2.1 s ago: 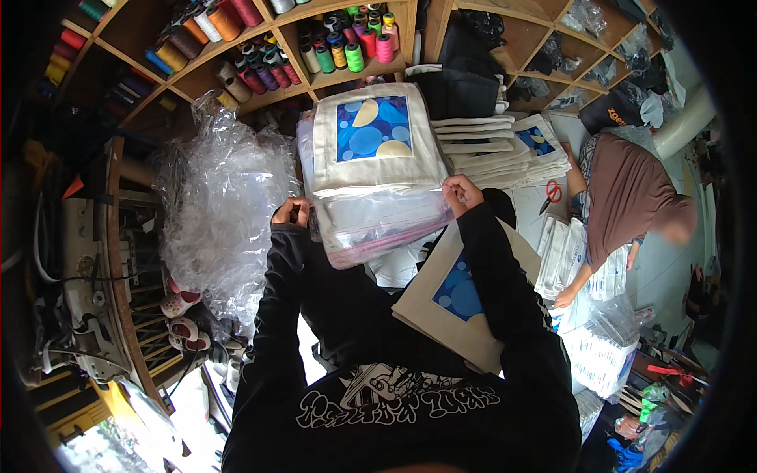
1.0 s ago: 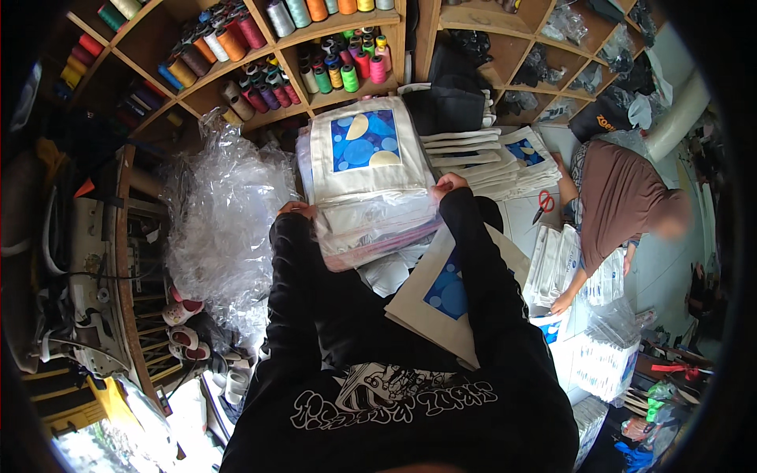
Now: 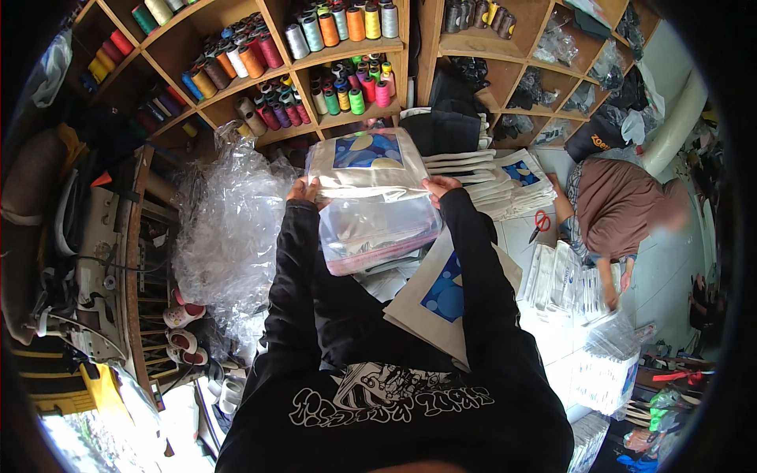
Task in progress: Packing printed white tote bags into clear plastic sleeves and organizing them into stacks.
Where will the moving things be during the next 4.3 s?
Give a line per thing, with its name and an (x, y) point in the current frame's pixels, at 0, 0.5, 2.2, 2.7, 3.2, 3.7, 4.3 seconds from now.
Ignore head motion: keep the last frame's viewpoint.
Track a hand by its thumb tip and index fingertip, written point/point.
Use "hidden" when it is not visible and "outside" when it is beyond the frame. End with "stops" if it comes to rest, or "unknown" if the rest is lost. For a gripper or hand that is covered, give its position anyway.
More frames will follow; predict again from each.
printed tote bag in clear plastic sleeve: (368, 163) (369, 170) (425, 140) (459, 190) (469, 182) (377, 167) (375, 189)
left hand: (316, 179)/(312, 179) (354, 186)/(330, 178) (385, 182)/(383, 168) (450, 286)/(469, 227) (423, 228)/(409, 165) (355, 200)/(363, 184) (363, 249)/(361, 229)
right hand: (421, 182)/(424, 183) (419, 196)/(421, 190) (452, 210)/(464, 181) (490, 209)/(472, 183) (479, 215)/(481, 182) (378, 181)/(386, 148) (416, 241)/(408, 229)

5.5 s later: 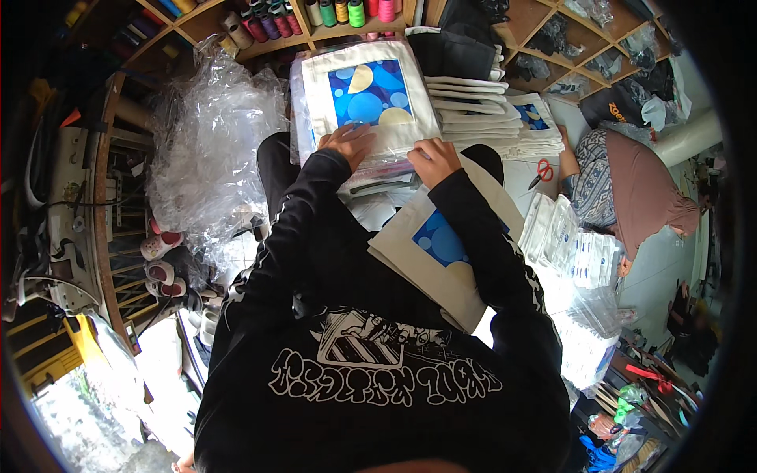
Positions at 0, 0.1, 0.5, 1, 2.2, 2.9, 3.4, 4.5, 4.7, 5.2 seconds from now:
printed tote bag in clear plastic sleeve: (367, 102) (367, 102) (368, 102) (366, 102) (369, 88) (462, 124) (470, 150) (526, 317) (498, 318) (461, 286)
left hand: (363, 153)/(371, 135) (364, 159)/(371, 139) (359, 165)/(364, 149) (339, 178)/(338, 138) (318, 124)/(311, 113) (456, 263)/(471, 231) (388, 151)/(391, 120) (500, 180)/(510, 143) (494, 176)/(504, 142) (445, 158)/(451, 136)
right hand: (417, 159)/(414, 159) (416, 159)/(415, 158) (415, 153)/(418, 149) (429, 150)/(432, 130) (427, 134)/(432, 128) (481, 144)/(461, 132) (550, 186)/(525, 155) (531, 339)/(537, 337) (499, 329)/(504, 327) (457, 302)/(461, 288)

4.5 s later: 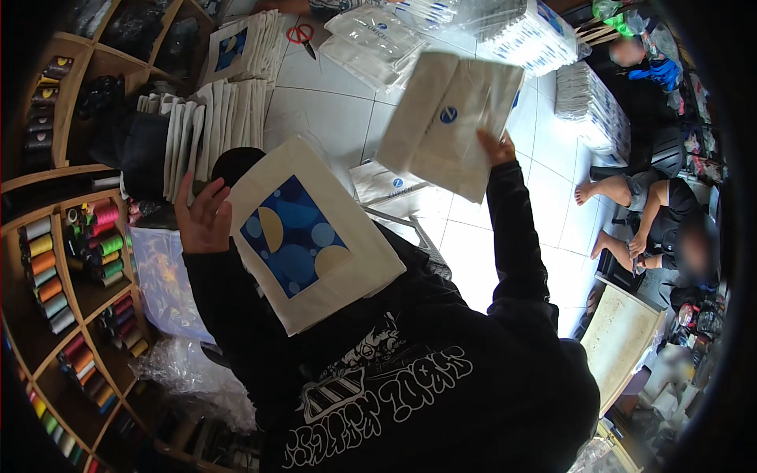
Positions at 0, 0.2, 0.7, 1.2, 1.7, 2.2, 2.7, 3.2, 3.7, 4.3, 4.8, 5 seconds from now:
printed tote bag in clear plastic sleeve: (452, 123) (445, 147) (396, 177) (389, 182) (406, 174) (402, 162) hidden hidden hidden hidden hidden hidden
left hand: (225, 203)/(190, 176) (223, 205)/(192, 178) (212, 243)/(197, 220) (226, 272)/(202, 255) (229, 277)/(206, 260) (234, 304)/(212, 304) (243, 281)/(221, 279) (221, 273)/(215, 274) (224, 270)/(218, 270) (198, 274)/(195, 274) (167, 301)/(161, 303) (213, 284)/(182, 279)
right hand: (480, 132)/(482, 119) (458, 154)/(459, 142) (412, 187)/(399, 175) (409, 187)/(401, 174) (399, 172)/(404, 173) (383, 184)/(378, 194) (364, 153)/(362, 134) (323, 214)/(294, 181) (300, 268)/(263, 252) (219, 279)/(214, 259) (198, 255)/(206, 232) (195, 259)/(201, 228)

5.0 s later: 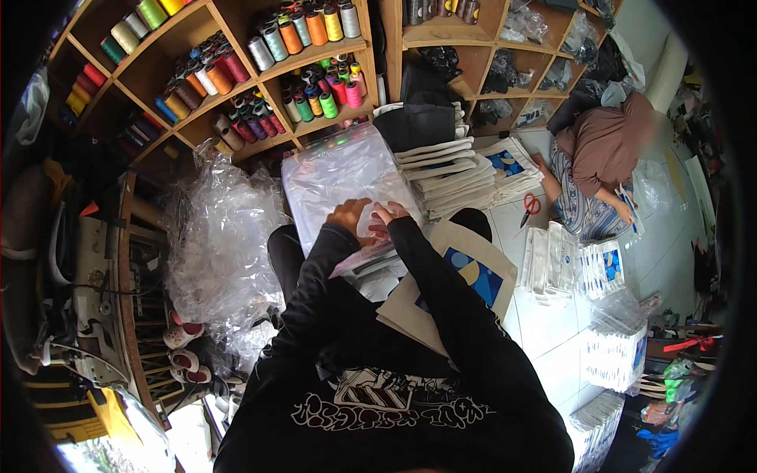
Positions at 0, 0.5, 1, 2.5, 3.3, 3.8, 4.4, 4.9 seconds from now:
clear plastic sleeve: (351, 192) (352, 192) (350, 191) (338, 194) (340, 175) (355, 161) (368, 146) (374, 131)
left hand: (371, 232)/(367, 201) (342, 186)/(342, 181) (337, 181)/(335, 178) (297, 206)/(282, 199) (378, 200)/(360, 185) (347, 166)/(348, 151) (365, 160)/(370, 148) (370, 158)/(365, 137)
right hand: (375, 206)/(392, 202) (369, 222)/(396, 195) (356, 232)/(364, 199) (350, 226)/(365, 165) (348, 186)/(371, 155) (345, 205)/(359, 171) (372, 190)/(385, 154) (360, 187)/(367, 145)

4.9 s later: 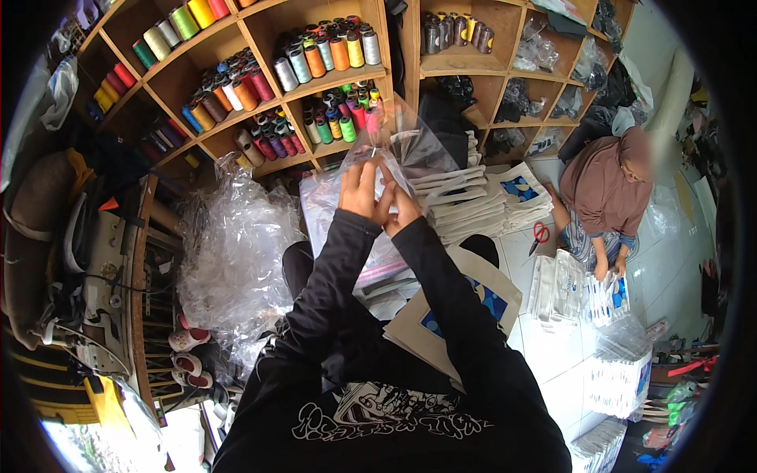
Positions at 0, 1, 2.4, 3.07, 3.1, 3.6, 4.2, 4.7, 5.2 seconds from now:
clear plastic sleeve: (390, 156) (368, 200) (360, 208) (363, 213) (364, 215) (369, 230) (376, 226) (395, 216) (423, 197)
left hand: (386, 182)/(382, 161) (376, 209)/(378, 203) (388, 233)/(388, 228) (406, 265)/(410, 259) (410, 270)/(414, 264) (437, 317)/(446, 301) (300, 205)/(296, 187) (398, 294)/(347, 270) (387, 275)/(387, 260)
right hand: (375, 208)/(384, 169) (374, 231)/(373, 209) (355, 230)/(356, 210) (361, 212)/(362, 178) (360, 210)/(363, 176) (334, 220)/(369, 155) (337, 220)/(378, 144) (356, 171)/(420, 130) (395, 141)/(418, 140)

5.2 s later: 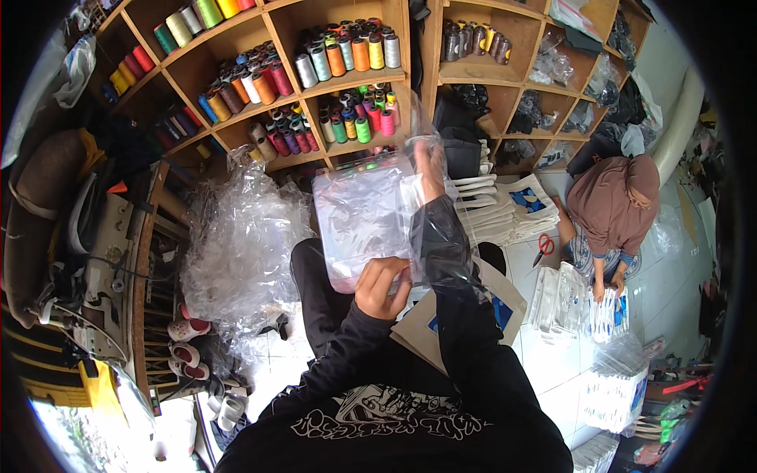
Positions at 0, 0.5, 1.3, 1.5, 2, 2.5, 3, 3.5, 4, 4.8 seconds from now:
white tote bag with blue print: (464, 315) (464, 315) (464, 315) (464, 315) (464, 315) (464, 315) (464, 315) (466, 320) (479, 317) (513, 278)
clear plastic sleeve: (440, 201) (446, 198) (426, 205) (410, 205) (391, 216) (374, 206) (382, 216) stops
left hand: (401, 275)/(402, 260) (401, 288)/(415, 257) (424, 304)/(386, 267) (418, 292)/(422, 267) (372, 307)/(374, 296) (394, 258)/(388, 238) (355, 240)/(354, 235) (367, 245)/(366, 242) (370, 246)/(371, 242) (370, 244)/(371, 235)
right hand: (416, 144)/(437, 146) (424, 188)/(454, 129) (367, 178)/(404, 118) (349, 193)/(368, 133) (362, 195)/(357, 165) (341, 210)/(344, 167) (389, 300)/(382, 281) (493, 340)/(515, 342) (523, 332)/(513, 336) (554, 341)/(549, 320)

